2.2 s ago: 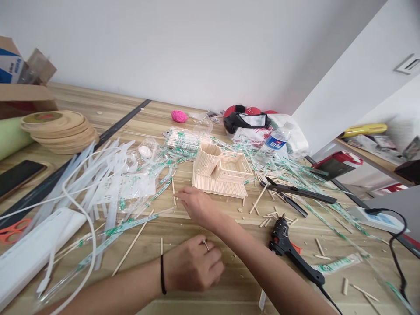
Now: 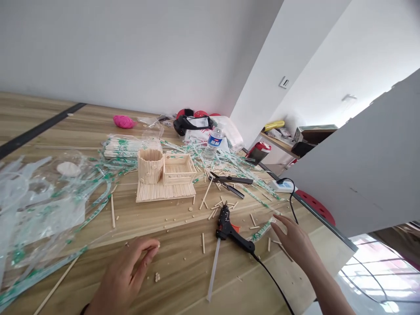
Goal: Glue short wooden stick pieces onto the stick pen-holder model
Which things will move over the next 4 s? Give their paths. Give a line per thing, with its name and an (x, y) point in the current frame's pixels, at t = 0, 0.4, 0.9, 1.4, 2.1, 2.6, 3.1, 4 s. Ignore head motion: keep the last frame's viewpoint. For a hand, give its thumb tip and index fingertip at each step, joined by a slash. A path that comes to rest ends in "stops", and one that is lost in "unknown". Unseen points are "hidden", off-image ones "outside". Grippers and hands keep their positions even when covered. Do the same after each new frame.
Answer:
black cutting pliers: (227, 181) (227, 181) (233, 188) (236, 170) (215, 193) (211, 230) (221, 236) (189, 239)
thin wooden stick: hidden hidden hidden hidden hidden (166, 297) (166, 293) (167, 285)
left hand: (156, 254)/(158, 247) (155, 253)/(159, 249) (155, 249)/(159, 247) (155, 250)/(159, 248) (148, 246)/(157, 239) (127, 226)/(142, 212) unknown
right hand: (272, 221)/(270, 216) (244, 162)/(238, 169) (227, 186)/(228, 189) (243, 184)/(241, 166) (233, 208)/(221, 194) (234, 242)/(213, 217) (222, 253)/(220, 234) (174, 257)/(177, 243)

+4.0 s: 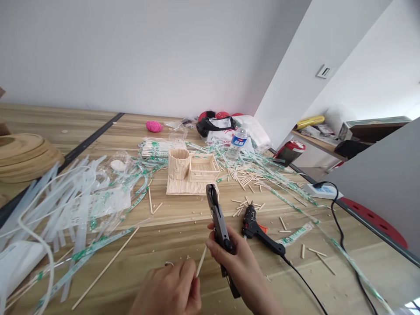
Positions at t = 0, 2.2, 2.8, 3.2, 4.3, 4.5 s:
black cutting pliers: (219, 226) hidden hidden (206, 257) (196, 241) (196, 240)
thin wooden stick: (201, 262) (187, 238) (189, 238) (188, 237) (181, 230) (181, 228)
left hand: (184, 279)/(191, 286) (187, 239)/(194, 247) (188, 242)/(196, 245) (188, 240)/(195, 248) (183, 229)/(186, 241) (184, 227)/(187, 238)

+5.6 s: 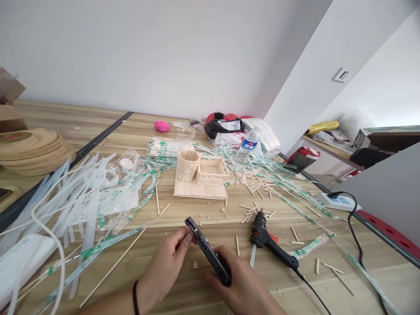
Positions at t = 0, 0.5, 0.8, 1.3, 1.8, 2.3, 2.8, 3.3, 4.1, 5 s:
left hand: (195, 232)/(201, 238) (194, 233)/(198, 246) (195, 234)/(198, 247) (194, 233)/(198, 248) (194, 233)/(198, 247) (192, 233)/(193, 249) (192, 228)/(194, 243) (195, 232)/(197, 248) (195, 234)/(196, 250) (195, 232)/(194, 250)
right hand: (212, 273)/(212, 271) (214, 278)/(213, 273) (216, 280)/(215, 276) (216, 281)/(214, 276) (219, 280)/(216, 276) (216, 269)/(214, 277) (212, 265)/(210, 269) (219, 277)/(219, 274) (220, 282)/(220, 279) (216, 268)/(217, 275)

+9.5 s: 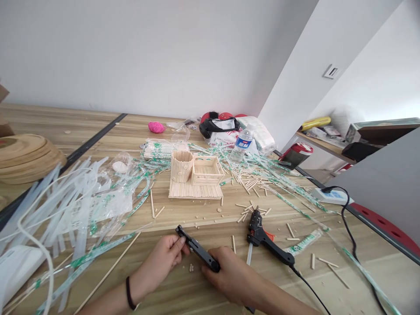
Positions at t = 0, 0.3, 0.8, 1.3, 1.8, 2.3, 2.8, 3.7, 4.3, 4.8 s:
black cutting pliers: (198, 249) (200, 247) (199, 249) (200, 250) (200, 250) (202, 254) stops
right hand: (209, 269)/(213, 276) (209, 271)/(208, 273) (211, 274)/(211, 272) (209, 273)/(210, 273) (211, 275)/(212, 275) (214, 275)/(211, 278) (216, 275)/(213, 281) (212, 273)/(213, 283) (213, 277)/(212, 278) (215, 277)/(213, 280)

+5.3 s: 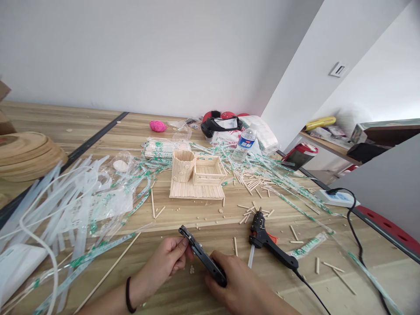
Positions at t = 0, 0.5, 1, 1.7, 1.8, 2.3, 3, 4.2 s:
black cutting pliers: (202, 255) (203, 255) (203, 255) (202, 255) (202, 255) (200, 251) (272, 238) (312, 246)
thin wooden stick: (186, 239) (187, 239) (187, 239) (187, 240) (187, 239) (184, 238) (181, 230) (135, 230)
left hand: (193, 236)/(190, 257) (194, 236)/(189, 257) (194, 237)/(189, 257) (194, 237)/(190, 258) (194, 237)/(190, 258) (192, 234)/(189, 254) (182, 229)/(187, 235) (171, 230)/(183, 222)
right hand: (214, 279)/(213, 280) (215, 278)/(214, 280) (215, 278)/(213, 281) (218, 277)/(212, 280) (217, 277)/(212, 281) (210, 270)/(214, 280) (272, 249)/(277, 228) (218, 189)/(213, 191)

